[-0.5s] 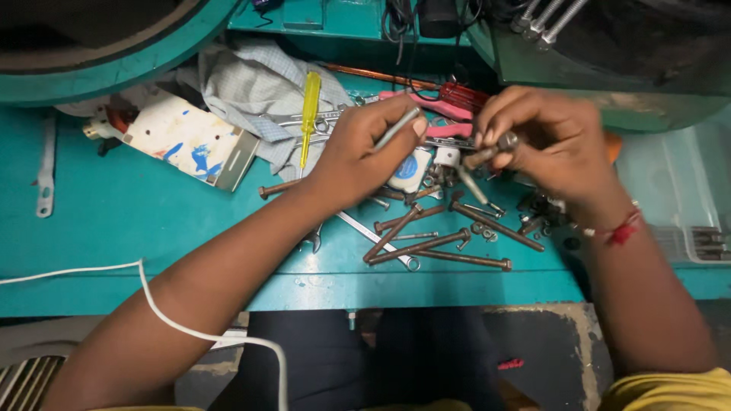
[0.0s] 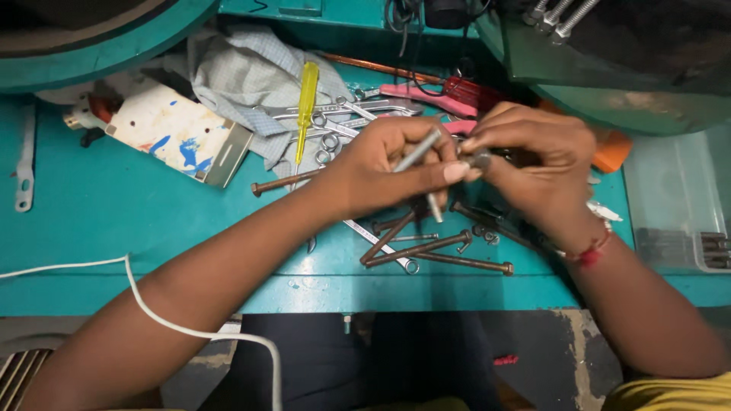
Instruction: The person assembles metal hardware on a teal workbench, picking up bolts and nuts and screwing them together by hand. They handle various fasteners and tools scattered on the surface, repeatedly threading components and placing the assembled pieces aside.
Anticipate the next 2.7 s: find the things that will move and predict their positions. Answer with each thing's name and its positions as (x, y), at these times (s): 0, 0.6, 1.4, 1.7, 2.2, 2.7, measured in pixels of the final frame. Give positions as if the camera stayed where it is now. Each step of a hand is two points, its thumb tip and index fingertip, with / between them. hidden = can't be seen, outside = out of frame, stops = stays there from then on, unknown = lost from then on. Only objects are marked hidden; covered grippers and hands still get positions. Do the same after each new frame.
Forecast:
long silver bolt: (417, 152) (424, 139) (420, 125) (405, 119) (366, 70) hidden
hex bolt with nut: (474, 162) (436, 155) (437, 152) (440, 151) (411, 100) (332, 25)
left hand: (461, 174)/(453, 175) (430, 156)/(434, 127) (436, 135)/(421, 134) (434, 131)/(422, 140) (391, 74)/(393, 97) (299, 2)/(321, 43)
right hand: (468, 150)/(471, 146) (458, 154)/(444, 194) (437, 174)/(431, 163) (430, 195)/(444, 173) (485, 128)/(499, 125) (449, 153)/(447, 134)

